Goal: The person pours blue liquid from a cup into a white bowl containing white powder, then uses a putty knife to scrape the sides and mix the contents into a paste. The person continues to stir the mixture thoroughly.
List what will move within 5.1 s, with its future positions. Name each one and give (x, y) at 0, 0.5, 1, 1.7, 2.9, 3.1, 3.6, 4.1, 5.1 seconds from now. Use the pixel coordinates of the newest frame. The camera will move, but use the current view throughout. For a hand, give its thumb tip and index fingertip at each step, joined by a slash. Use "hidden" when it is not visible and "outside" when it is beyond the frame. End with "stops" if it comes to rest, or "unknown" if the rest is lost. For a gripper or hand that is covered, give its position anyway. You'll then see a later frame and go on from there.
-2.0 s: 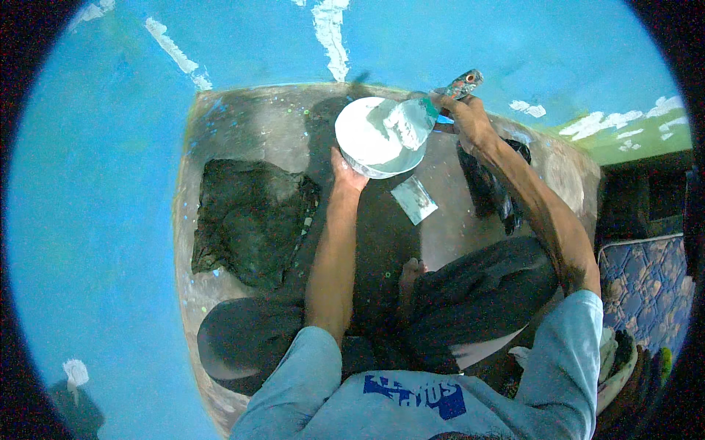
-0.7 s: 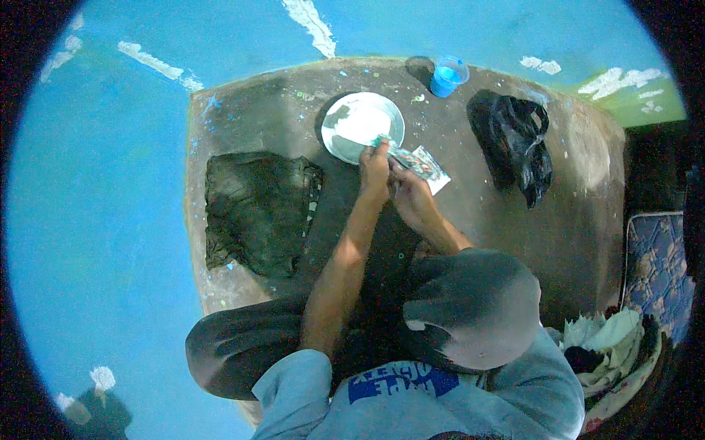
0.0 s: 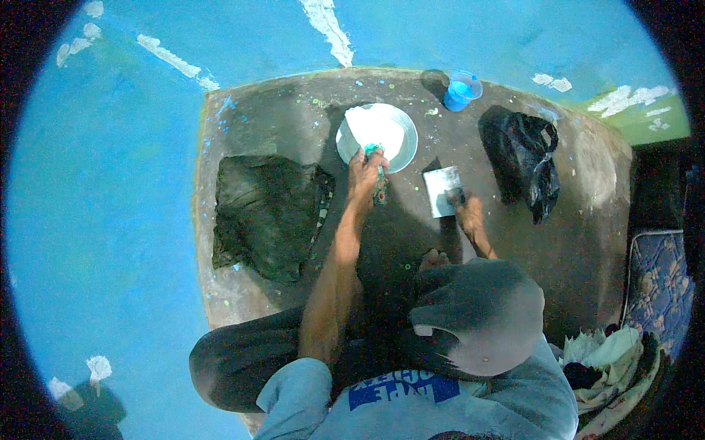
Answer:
putty knife with green-collared handle: (372, 150) (369, 151) (366, 158) (364, 175) (354, 175) (346, 172) (346, 163) (347, 161) (357, 164)
flat rectangular metal scraper: (444, 191) (453, 185) (445, 163) (395, 158) (385, 115) (383, 112) (399, 118) (412, 113) (381, 140)
left hand: (381, 150)/(379, 152) (376, 150)/(376, 155) (366, 150)/(373, 157) (367, 169)/(374, 177) (358, 174)/(357, 188) (351, 170)/(349, 184) (354, 169)/(344, 167) (354, 173)/(331, 151) (362, 176)/(347, 158)
right hand: (449, 197)/(457, 191) (468, 206)/(463, 186) (466, 181)/(458, 168) (421, 168)/(404, 150) (402, 129)/(405, 118) (398, 139)/(401, 121) (406, 129)/(409, 120) (422, 117)/(418, 108) (409, 163)/(389, 144)

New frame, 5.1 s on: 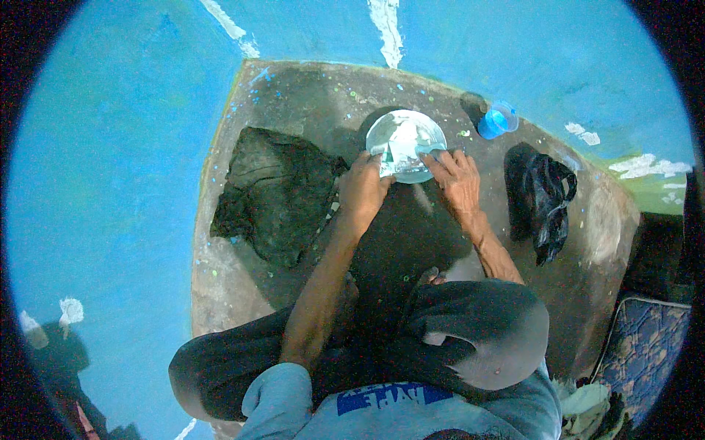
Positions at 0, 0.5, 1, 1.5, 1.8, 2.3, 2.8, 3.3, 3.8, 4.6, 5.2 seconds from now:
putty knife with green-collared handle: (386, 165) (387, 164) (373, 159) (362, 150) (376, 156) (385, 169) (382, 163) (382, 165) (352, 155) (356, 146) (362, 149)
flat rectangular metal scraper: (416, 148) (411, 147) (428, 119) (436, 142) (427, 143) (425, 132) (458, 126) (421, 140) (432, 113) (429, 132) (430, 137)
left hand: (388, 178)/(377, 157) (385, 183)/(377, 163) (369, 176)/(356, 154) (365, 159)/(352, 144) (374, 161)/(377, 163) (381, 173)/(388, 175) (381, 168)/(386, 173) (383, 173)/(384, 179) (355, 165)/(357, 176) (363, 159)/(360, 152) (367, 163)/(356, 148)
right hand: (437, 177)/(424, 154) (427, 162)/(420, 145) (440, 147)/(442, 132) (447, 147)/(448, 136) (439, 146)/(434, 135) (436, 135)/(436, 129) (465, 140)/(470, 133) (424, 152)/(434, 149) (442, 129)/(446, 124) (440, 141)/(445, 136) (443, 142)/(444, 139)

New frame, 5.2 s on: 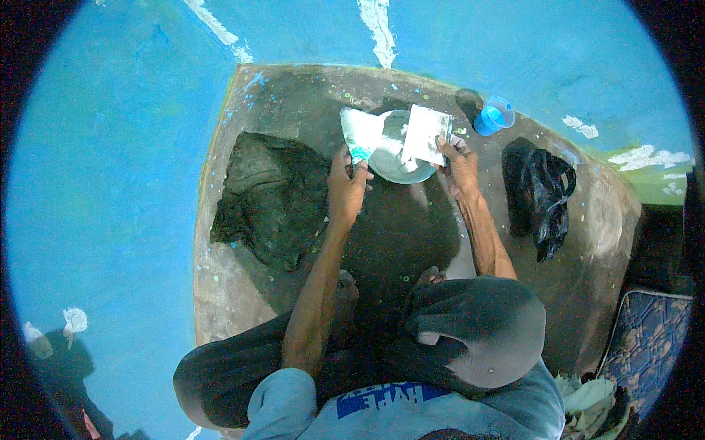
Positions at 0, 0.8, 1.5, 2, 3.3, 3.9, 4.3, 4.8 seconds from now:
putty knife with green-collared handle: (359, 151) (370, 148) (373, 151) (420, 180) (440, 174) (444, 181) (420, 186) (465, 145)
flat rectangular metal scraper: (427, 136) (409, 135) (412, 140) (387, 124) (384, 163) (379, 151) (380, 168) (404, 164)
left hand: (365, 164)/(353, 149) (399, 156)/(397, 162) (397, 161)/(398, 162) (361, 136)/(364, 142) (359, 134)/(363, 135) (380, 144)/(390, 148) (391, 143)/(400, 145) (389, 136)/(393, 137)
right hand: (441, 141)/(441, 138) (427, 159)/(434, 144) (397, 183)/(389, 175) (425, 210)/(423, 193) (454, 192)/(453, 175) (460, 200)/(450, 188) (440, 205)/(429, 197) (472, 166)/(465, 161)

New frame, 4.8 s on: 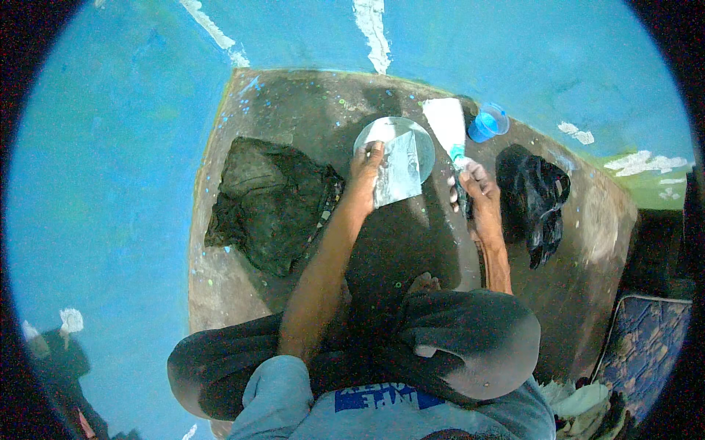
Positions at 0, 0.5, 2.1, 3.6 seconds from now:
putty knife with green-collared handle: (456, 152) (439, 163) (477, 163) (403, 173)
flat rectangular metal scraper: (395, 170) (398, 165) (364, 163) (372, 206)
left hand: (380, 143)/(385, 143) (375, 134)/(381, 130) (343, 157)/(351, 153) (349, 186)/(368, 178)
right hand: (463, 173)/(457, 168) (461, 190)/(448, 159) (483, 178)/(479, 163) (407, 182)/(414, 171)

